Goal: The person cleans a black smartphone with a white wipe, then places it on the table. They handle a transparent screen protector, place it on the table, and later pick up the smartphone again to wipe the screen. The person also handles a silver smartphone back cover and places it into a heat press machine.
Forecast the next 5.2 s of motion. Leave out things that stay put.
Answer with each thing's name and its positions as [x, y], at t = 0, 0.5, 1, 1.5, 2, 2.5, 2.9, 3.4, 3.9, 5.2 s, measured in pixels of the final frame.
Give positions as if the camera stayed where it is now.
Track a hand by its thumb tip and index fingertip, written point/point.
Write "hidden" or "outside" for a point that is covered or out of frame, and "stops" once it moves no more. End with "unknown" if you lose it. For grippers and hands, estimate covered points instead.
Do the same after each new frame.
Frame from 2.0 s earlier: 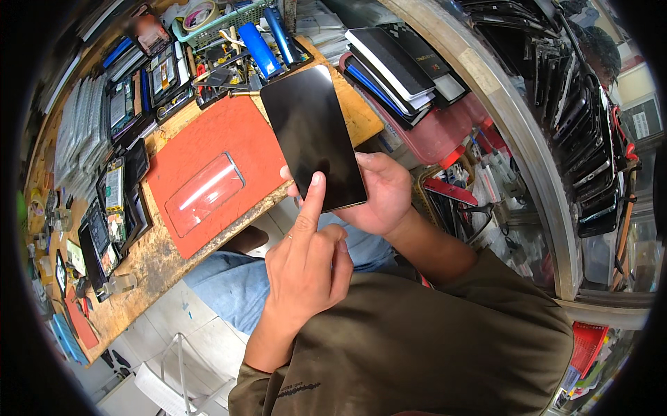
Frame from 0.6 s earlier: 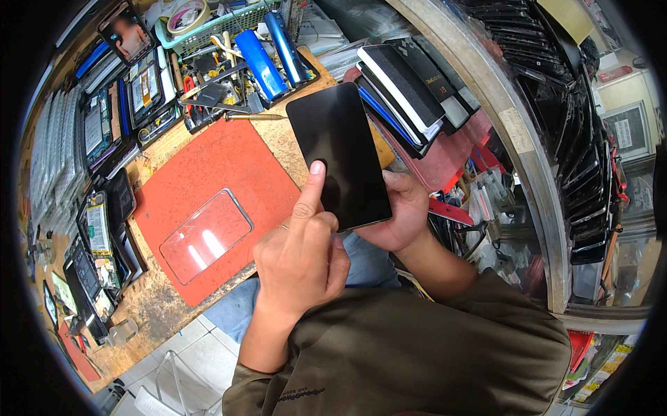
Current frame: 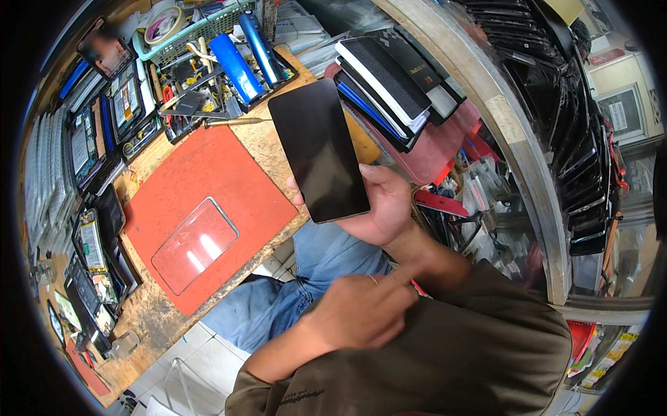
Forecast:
left hand: [397, 316]/[402, 301] [360, 269]/[356, 256] [416, 344]/[430, 323] [351, 261]/[350, 247] [434, 363]/[441, 345] [407, 341]/[406, 325] [388, 331]/[385, 317] [302, 214]/[292, 199] [356, 281]/[349, 273] [373, 255]/[375, 233]
right hand: [363, 159]/[303, 156] [369, 162]/[307, 155] [367, 165]/[303, 149] [368, 161]/[304, 156] [367, 161]/[302, 149] [377, 163]/[305, 154] [378, 160]/[306, 157] [379, 169]/[319, 157] [375, 157]/[312, 156] [369, 168]/[313, 167]

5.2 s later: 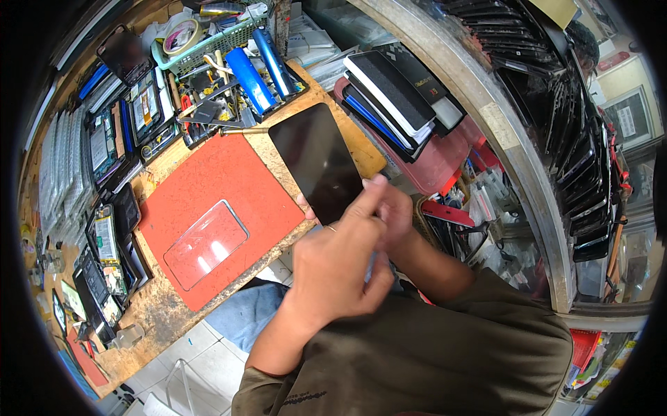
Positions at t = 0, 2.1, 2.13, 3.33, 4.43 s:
phone display panel, black front and silver back: [318, 161] [323, 157] [325, 156] [203, 194] [213, 246]
left hand: [376, 259]/[377, 237] [407, 301]/[414, 282] [406, 302]/[413, 284] [216, 333]/[210, 329] [233, 290]/[212, 274]
right hand: [374, 176]/[321, 175] [368, 166]/[310, 163] [369, 164]/[311, 158] [249, 202]/[206, 167] [252, 244]/[205, 225]

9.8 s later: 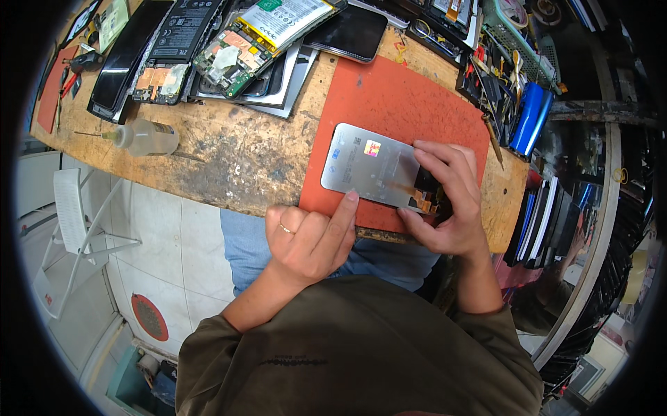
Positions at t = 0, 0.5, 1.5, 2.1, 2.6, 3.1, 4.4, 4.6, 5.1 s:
phone display panel, black front and silver back: [379, 170] [379, 170] [377, 183] [371, 186] [378, 171] [385, 168] [387, 168] stops
left hand: [341, 216]/[352, 191] [340, 218]/[352, 192] [338, 237]/[347, 213] [302, 209]/[317, 147] [299, 193]/[343, 114] [302, 180]/[351, 104] [284, 176]/[338, 103] [281, 177]/[337, 102] [284, 179]/[344, 104]
right hand: [408, 207]/[416, 153] [407, 209]/[415, 153] [407, 220]/[413, 163] [405, 225]/[409, 166] [396, 210]/[407, 152] [400, 204]/[417, 144] [425, 205]/[433, 145] stops

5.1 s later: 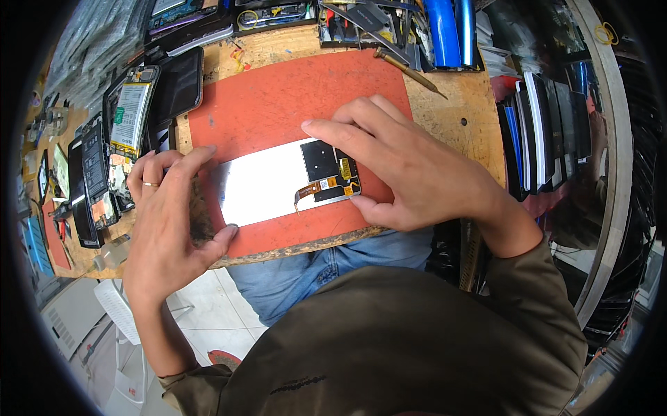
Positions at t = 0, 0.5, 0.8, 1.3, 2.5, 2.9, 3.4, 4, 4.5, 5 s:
phone display panel, black front and silver back: [289, 181] [288, 180] [288, 179] [284, 184] [286, 182] [288, 192] [286, 196] [288, 183] [286, 172] [342, 219]
left hand: [214, 231]/[207, 152] [214, 232]/[207, 153] [214, 232]/[207, 155] [224, 237]/[210, 161] [223, 234]/[209, 161] [225, 246]/[204, 177] [224, 254]/[201, 186] [233, 244]/[209, 167] [281, 216]/[288, 116] [316, 246]/[377, 161]
right hand: [364, 192]/[313, 125] [366, 190]/[316, 121] [365, 190]/[321, 116] [363, 199]/[324, 120] [364, 197]/[334, 107] [365, 214]/[338, 121] [369, 209]/[340, 127] [423, 193]/[430, 112] [446, 167]/[459, 139] [422, 178]/[388, 171]

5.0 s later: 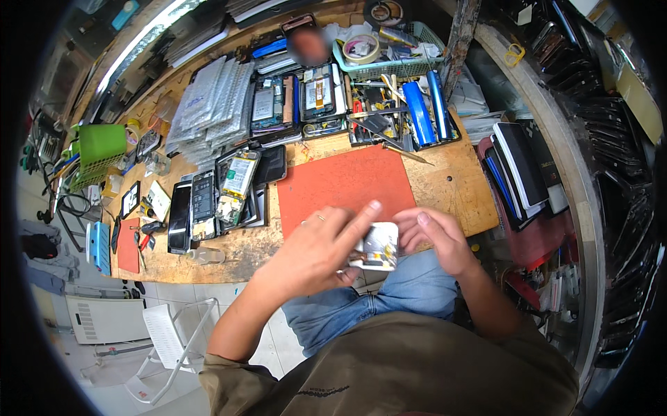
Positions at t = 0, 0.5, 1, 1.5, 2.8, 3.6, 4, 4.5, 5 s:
phone display panel, black front and silver back: [365, 245] [368, 278] [367, 220] [358, 190] [406, 179] [406, 207] [418, 210] [440, 207] [426, 191]
stacked grey and red rubber pads: hidden hidden hidden hidden hidden [82, 102] [61, 121] [314, 239] [352, 243]
left hand: [349, 265]/[374, 201] [312, 294]/[351, 269] unknown
right hand: [418, 219]/[399, 220] [376, 265]/[341, 257] [397, 250]/[362, 217] [387, 210]/[352, 184] [437, 193]/[399, 176] [437, 230]/[401, 202] [448, 229]/[411, 210] [472, 228]/[432, 208] [445, 202]/[418, 185]

